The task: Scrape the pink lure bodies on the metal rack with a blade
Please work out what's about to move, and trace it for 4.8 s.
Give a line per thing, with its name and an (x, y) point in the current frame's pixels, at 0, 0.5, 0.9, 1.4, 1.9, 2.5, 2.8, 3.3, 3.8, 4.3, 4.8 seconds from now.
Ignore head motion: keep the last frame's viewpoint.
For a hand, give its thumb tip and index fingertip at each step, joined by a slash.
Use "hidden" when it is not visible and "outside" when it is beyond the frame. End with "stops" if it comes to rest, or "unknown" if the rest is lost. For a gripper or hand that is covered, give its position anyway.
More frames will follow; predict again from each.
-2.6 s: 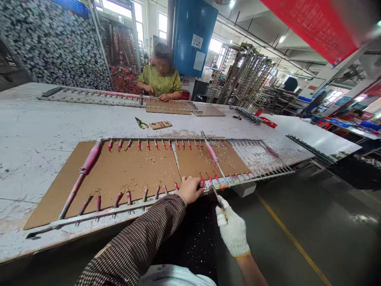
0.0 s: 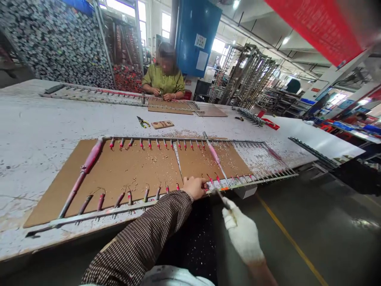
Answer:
small metal hammer-like tool: (224, 201) (239, 189) (228, 196) (218, 203) (224, 206) (233, 194) (225, 204) (233, 193) (237, 194) (220, 203) (230, 198)
right hand: (227, 206)/(225, 194) (233, 203)/(234, 190) unknown

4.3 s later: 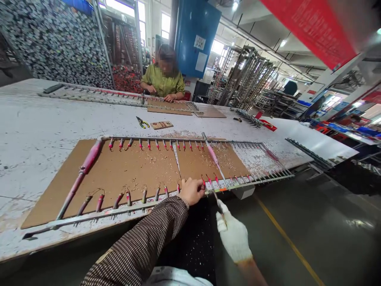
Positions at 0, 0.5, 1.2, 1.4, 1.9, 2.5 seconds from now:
small metal hammer-like tool: (218, 204) (228, 200) (225, 199) (224, 203) (242, 198) (235, 205)
left hand: (202, 190)/(202, 191) (202, 190)/(202, 190) (204, 191)/(202, 192) (204, 191)/(202, 192) (203, 190)/(202, 192) (199, 185)/(198, 184)
right hand: (222, 211)/(220, 199) (227, 210)/(227, 197) (222, 213)/(224, 200) (224, 215)/(225, 202) (231, 212)/(236, 198) (233, 213)/(237, 202)

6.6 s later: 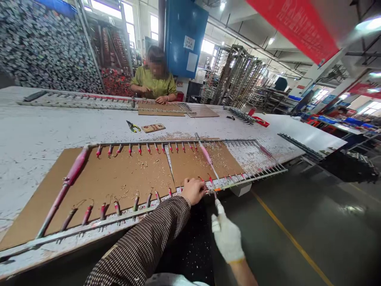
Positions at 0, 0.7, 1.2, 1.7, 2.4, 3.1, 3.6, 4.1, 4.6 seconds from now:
small metal hammer-like tool: (217, 203) (236, 206) (217, 203) (231, 197) (222, 203) (218, 200) (232, 195) (239, 194) (219, 199)
right hand: (224, 216)/(225, 203) (230, 214)/(233, 199) (223, 214)/(220, 201) (230, 209)/(232, 196) (225, 210)/(221, 198) (225, 211)/(220, 199) (228, 209)/(227, 196) (233, 206)/(236, 193) (226, 211)/(222, 199)

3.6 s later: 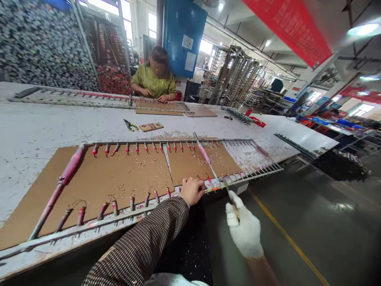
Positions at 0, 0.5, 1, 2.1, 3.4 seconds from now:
small metal hammer-like tool: (230, 196) (237, 195) (217, 200) (217, 202) (225, 200)
right hand: (227, 209)/(225, 196) (231, 207)/(234, 194) (224, 212)/(221, 200) (220, 214)/(217, 199) (226, 210)/(225, 197)

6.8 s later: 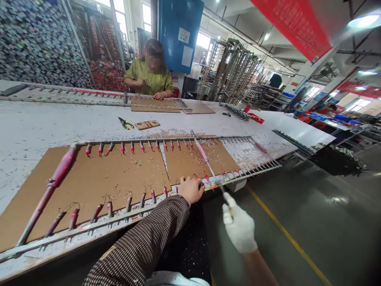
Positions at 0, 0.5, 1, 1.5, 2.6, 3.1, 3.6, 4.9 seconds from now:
small metal hammer-like tool: hidden (222, 200) (220, 196) (231, 193) (230, 194) (230, 194) (219, 197) (229, 202)
left hand: (203, 187)/(200, 189) (203, 187)/(200, 189) (203, 186)/(200, 189) (203, 186)/(201, 189) (203, 185)/(201, 188) (203, 186)/(201, 189) (203, 186)/(201, 189) (204, 182)/(201, 181)

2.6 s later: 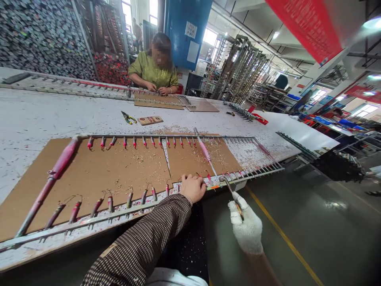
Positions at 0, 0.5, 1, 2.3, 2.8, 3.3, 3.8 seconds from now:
small metal hammer-like tool: (233, 195) (232, 194) (220, 197) (230, 202) (232, 198) (223, 194) (229, 192)
right hand: (232, 204)/(233, 193) (229, 206)/(228, 195) (228, 206)/(224, 195) (231, 211)/(231, 202) (233, 207)/(231, 198) (231, 210)/(225, 199) (233, 208)/(231, 195)

